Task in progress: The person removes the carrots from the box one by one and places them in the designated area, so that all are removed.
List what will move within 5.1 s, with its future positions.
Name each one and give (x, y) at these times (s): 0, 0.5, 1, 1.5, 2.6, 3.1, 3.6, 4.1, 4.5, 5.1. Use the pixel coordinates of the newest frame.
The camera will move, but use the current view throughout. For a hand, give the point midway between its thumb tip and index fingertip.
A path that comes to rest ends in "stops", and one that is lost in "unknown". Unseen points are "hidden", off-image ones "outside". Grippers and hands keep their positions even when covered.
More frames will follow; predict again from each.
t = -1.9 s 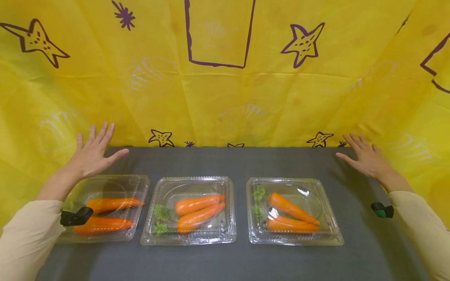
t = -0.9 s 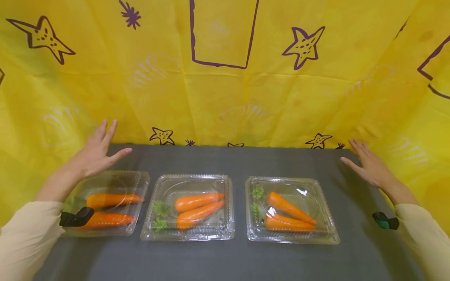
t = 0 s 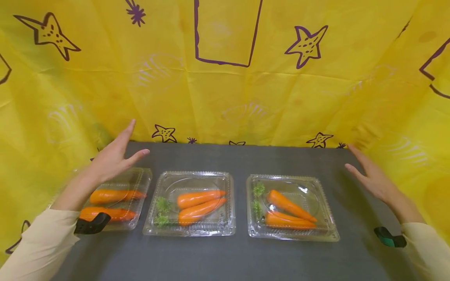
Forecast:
left hand: (136, 135) (145, 141) (159, 148) (170, 156) (203, 179) (230, 180) (251, 196) (264, 213) stops
right hand: (347, 155) (344, 165) (341, 172) (339, 181) (333, 207) (328, 212) (325, 214) (322, 215) (319, 220) (320, 221)

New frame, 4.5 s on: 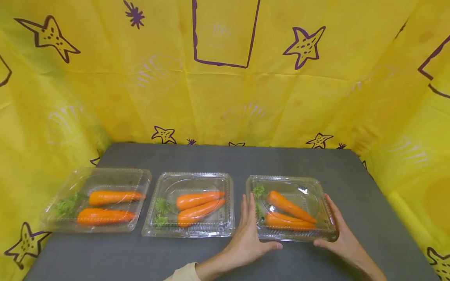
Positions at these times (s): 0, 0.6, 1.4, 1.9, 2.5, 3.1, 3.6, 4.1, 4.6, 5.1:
left hand: (264, 218) (262, 215) (263, 217) (262, 217) (263, 216) (259, 215) (253, 215) stops

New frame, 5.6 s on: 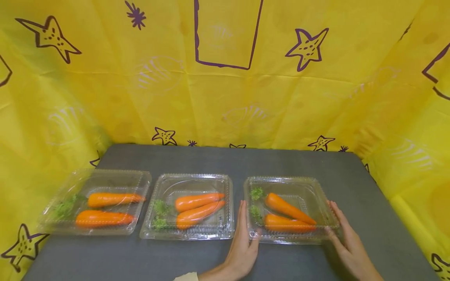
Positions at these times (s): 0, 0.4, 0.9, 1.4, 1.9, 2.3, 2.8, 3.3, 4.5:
clear plastic clamshell box: (290, 210) (290, 209) (292, 208) (292, 206) (292, 204) (291, 200) (291, 196) (286, 188) (283, 193)
right hand: (328, 218) (332, 212) (336, 204) (338, 194) (337, 179) (334, 169) (328, 160) (313, 156) (306, 160)

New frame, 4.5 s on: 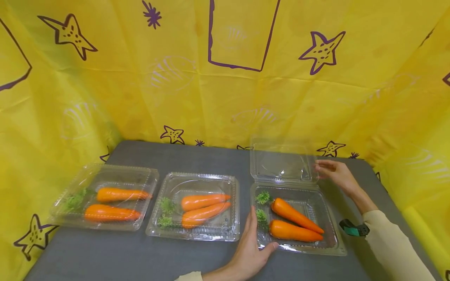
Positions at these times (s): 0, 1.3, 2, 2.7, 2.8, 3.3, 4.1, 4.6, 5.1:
right hand: (316, 165) (327, 165) (311, 175) (287, 203) (286, 206) (286, 211) (285, 212) (285, 211) (288, 207)

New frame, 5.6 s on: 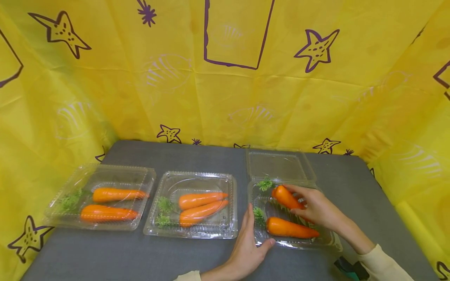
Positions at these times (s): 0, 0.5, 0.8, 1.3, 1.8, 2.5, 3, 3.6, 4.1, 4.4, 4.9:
orange carrot with green top: (293, 203) (296, 198) (298, 191) (299, 181) (284, 163) (245, 144) (221, 143) (215, 148) (213, 154) (212, 155) (211, 158)
right hand: (286, 200) (290, 192) (293, 186) (294, 174) (284, 152) (248, 135) (222, 136) (212, 145) (209, 152) (209, 155) (209, 157)

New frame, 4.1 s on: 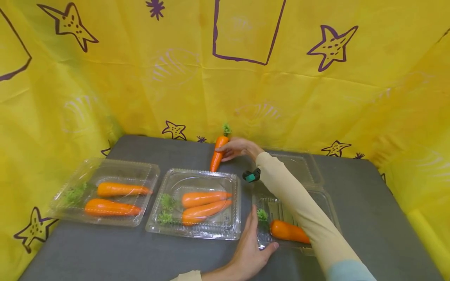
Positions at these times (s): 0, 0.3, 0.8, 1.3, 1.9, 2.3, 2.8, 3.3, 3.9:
right hand: (215, 151) (214, 154) (214, 156) (213, 155) (221, 148) (227, 140) (230, 142) (243, 157) (264, 172)

